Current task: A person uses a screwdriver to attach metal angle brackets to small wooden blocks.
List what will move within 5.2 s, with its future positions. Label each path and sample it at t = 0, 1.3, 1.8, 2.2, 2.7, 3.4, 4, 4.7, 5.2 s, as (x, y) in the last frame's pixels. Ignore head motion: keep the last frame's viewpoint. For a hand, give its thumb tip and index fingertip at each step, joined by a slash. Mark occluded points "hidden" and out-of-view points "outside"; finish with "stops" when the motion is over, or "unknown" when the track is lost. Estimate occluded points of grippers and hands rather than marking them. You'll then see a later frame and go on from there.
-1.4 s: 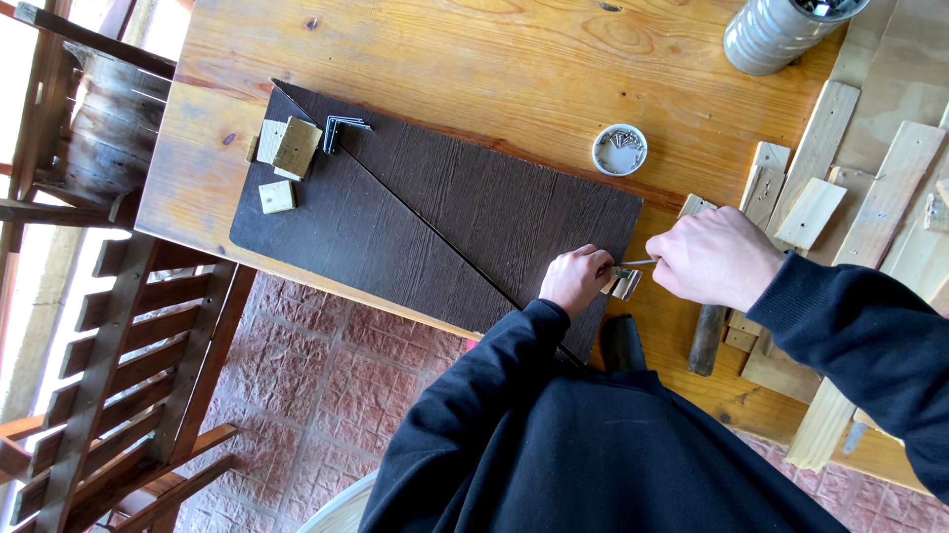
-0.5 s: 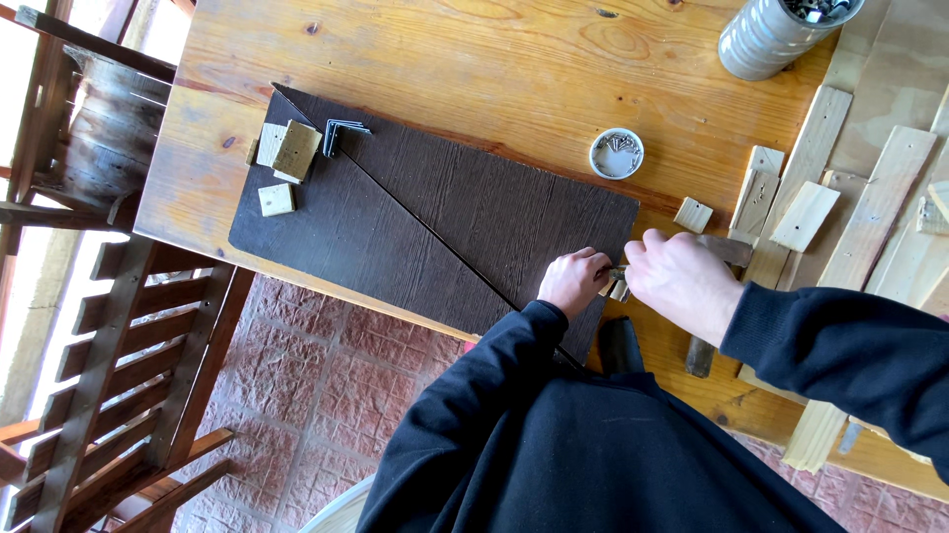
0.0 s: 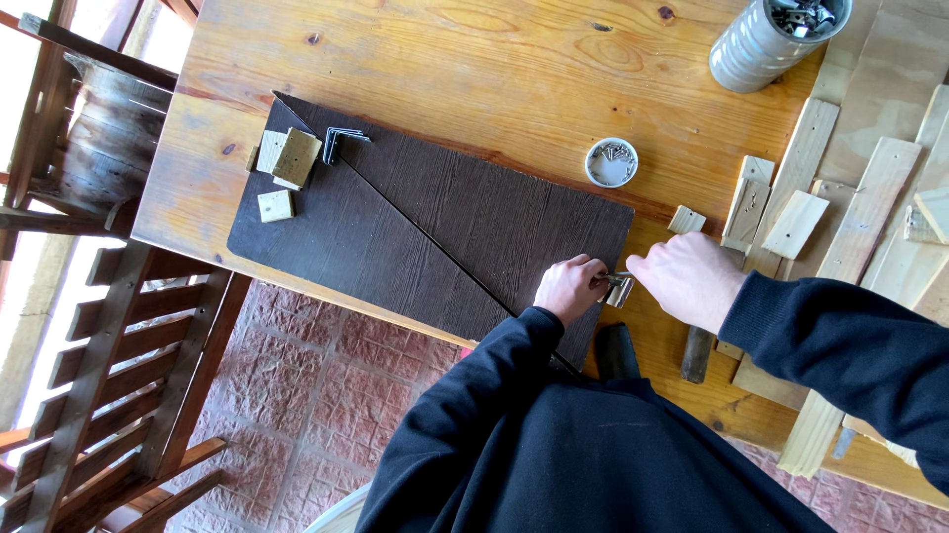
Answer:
right hand: (660, 278)/(642, 263) (657, 271)/(664, 277) (651, 286)/(655, 289) (649, 284)/(651, 285) (649, 279)/(649, 284) (651, 282)/(651, 286) (647, 279)/(645, 282) (647, 277)/(647, 279) (640, 281)/(644, 286)

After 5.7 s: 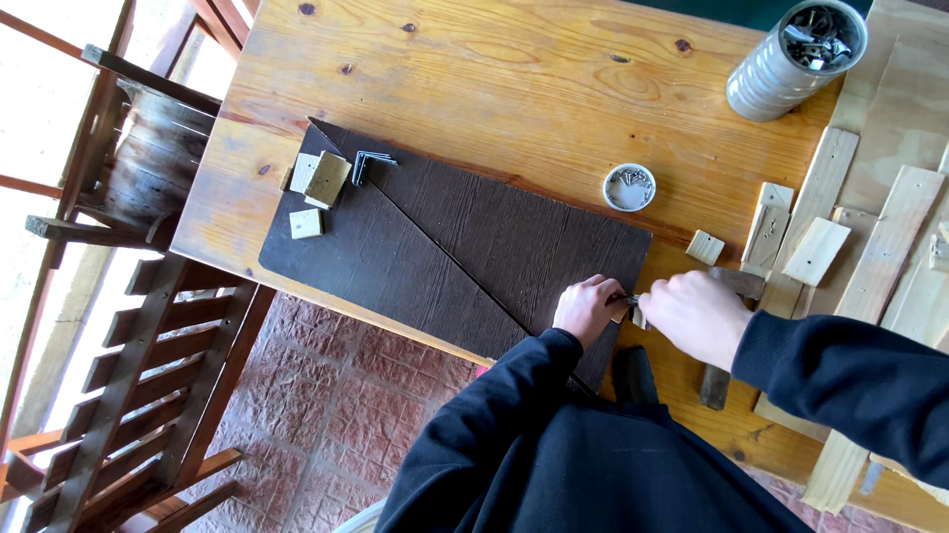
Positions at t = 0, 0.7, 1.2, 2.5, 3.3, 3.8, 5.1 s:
screwdriver with dark handle: (633, 299) (629, 300) (624, 297) (638, 293) (638, 293) (657, 257) (617, 158)
left hand: (627, 300)/(620, 295) (622, 302)/(617, 296) (620, 302)/(616, 297) (597, 288)/(602, 272) (598, 286)/(602, 282) stops
right hand: (668, 300)/(666, 305) (661, 301)/(659, 303) (659, 307)/(653, 310) (664, 292)/(666, 296) (661, 294)/(659, 294) (679, 267)/(690, 270) (642, 190)/(643, 189)

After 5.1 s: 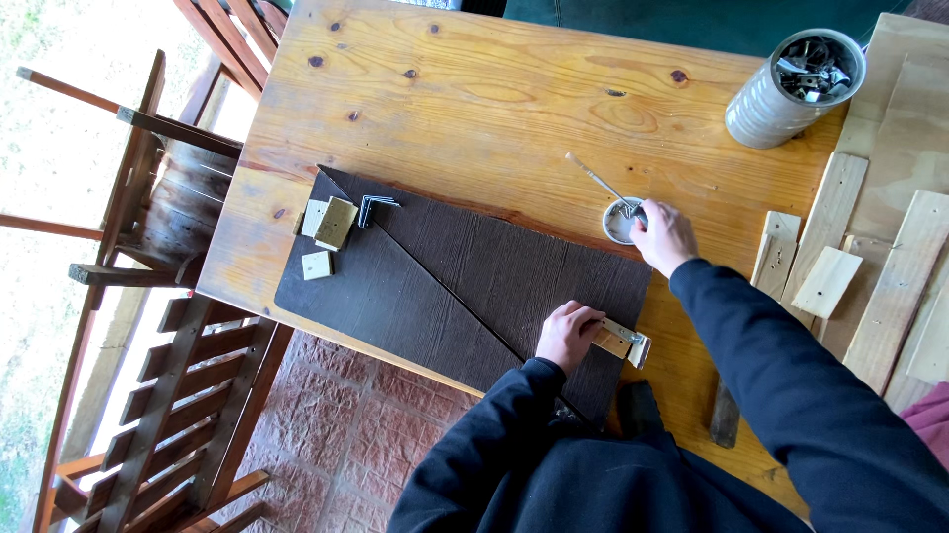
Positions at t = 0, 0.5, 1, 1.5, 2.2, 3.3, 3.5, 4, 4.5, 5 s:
screwdriver with dark handle: (614, 194) (620, 258) (605, 268) (589, 278) (590, 279) (659, 318) (650, 325) (635, 324) (625, 325) (606, 323)
left hand: (600, 325)/(602, 319) (601, 326)/(603, 320) (599, 324)/(598, 317) (585, 319)/(583, 312) (599, 325)/(598, 322) (601, 324)/(602, 315) stops
right hand: (640, 225)/(642, 223) (609, 307)/(629, 303) (603, 321)/(623, 312) (606, 322)/(616, 313) (610, 316)/(616, 313) (676, 314)/(694, 321) (666, 326)/(691, 335) (653, 328)/(673, 332) (642, 328)/(662, 330) (633, 324)/(635, 324)

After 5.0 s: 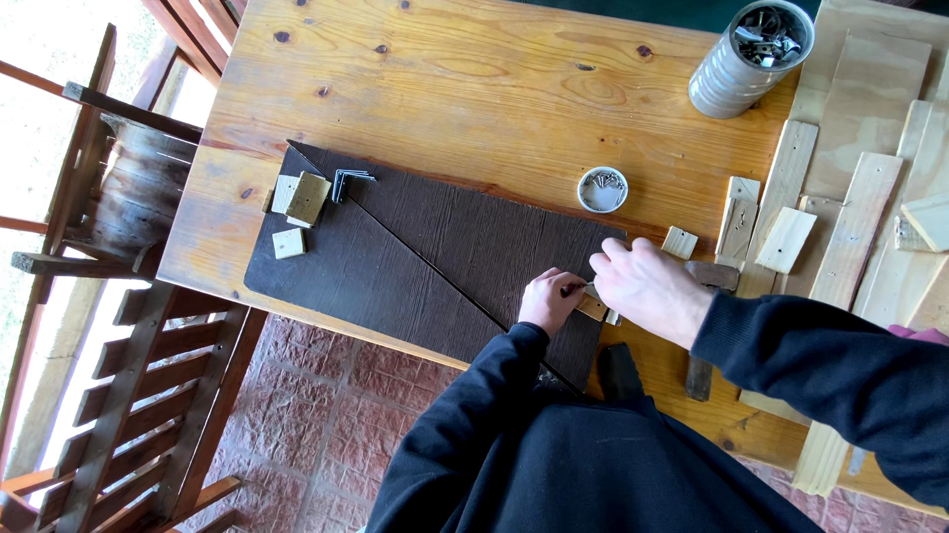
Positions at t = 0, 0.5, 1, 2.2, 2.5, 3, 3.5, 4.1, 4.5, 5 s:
right hand: (615, 282)/(617, 282) (611, 284)/(611, 284) (606, 282)/(605, 284) (618, 285)/(622, 289) (634, 291)/(635, 291) (623, 295)/(622, 300) (622, 293)/(624, 294) (621, 300)/(619, 302) (630, 303)/(625, 308) (634, 289)/(630, 293)

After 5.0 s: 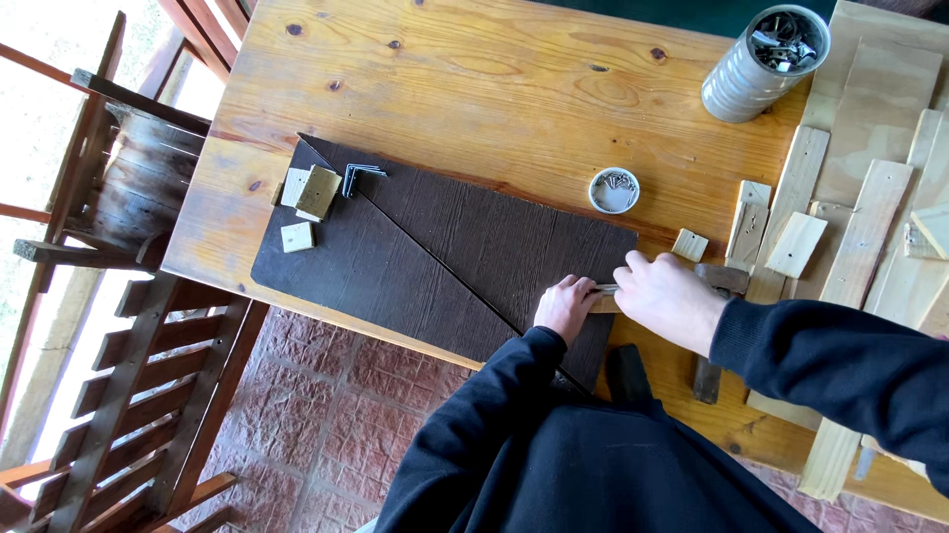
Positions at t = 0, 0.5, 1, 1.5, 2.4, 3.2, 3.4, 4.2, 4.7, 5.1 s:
right hand: (644, 290)/(640, 295) (642, 302)/(643, 300) (638, 289)/(644, 296) (632, 297)/(633, 294) (638, 309)/(635, 305) (653, 302)/(643, 295) (641, 293)/(643, 302) (630, 300)/(640, 306) (644, 298)/(647, 308) (640, 307)/(636, 307)

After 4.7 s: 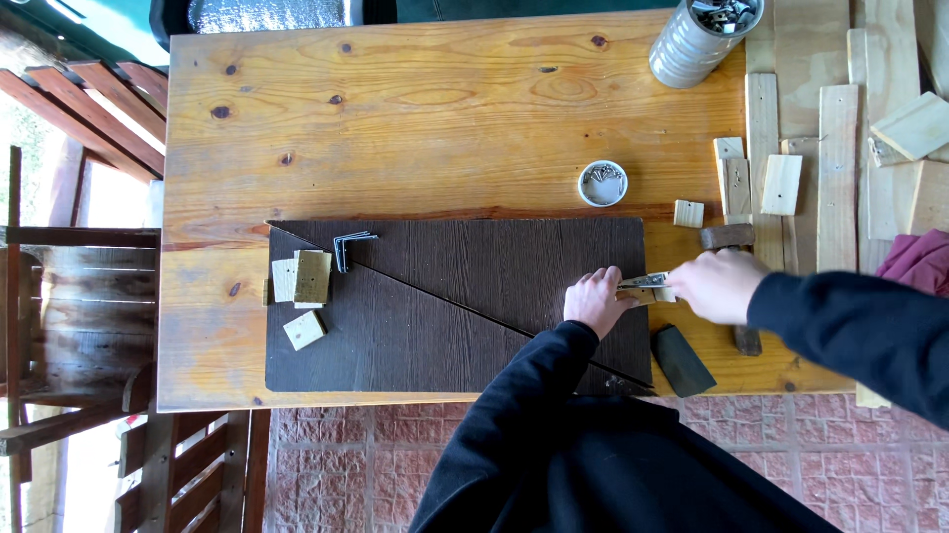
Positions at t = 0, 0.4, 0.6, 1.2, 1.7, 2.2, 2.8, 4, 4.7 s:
screwdriver with dark handle: (654, 284) (641, 287) (646, 286) (668, 286) (737, 251) (673, 242) (533, 224) (524, 175) (599, 244)
wooden blocks joined by a metal angle bracket: (645, 289) (633, 291) (638, 291) (642, 293) (652, 283) (632, 271) (528, 256) (444, 150) (461, 163)
left hand: (634, 305)/(615, 285) (632, 304)/(614, 285) (633, 304)/(614, 285) (631, 319)/(615, 283) (640, 307)/(619, 285) (634, 299)/(607, 288) (537, 264)/(536, 285) (447, 173)/(434, 161) (440, 162)/(465, 150)
right hand: (682, 285)/(686, 292) (679, 293)/(675, 294) (682, 285)/(675, 283) (681, 284)/(687, 292) (731, 297)/(744, 297) (658, 288)/(673, 277) (547, 292)/(560, 256) (503, 226)/(530, 213) (568, 273)/(587, 276)

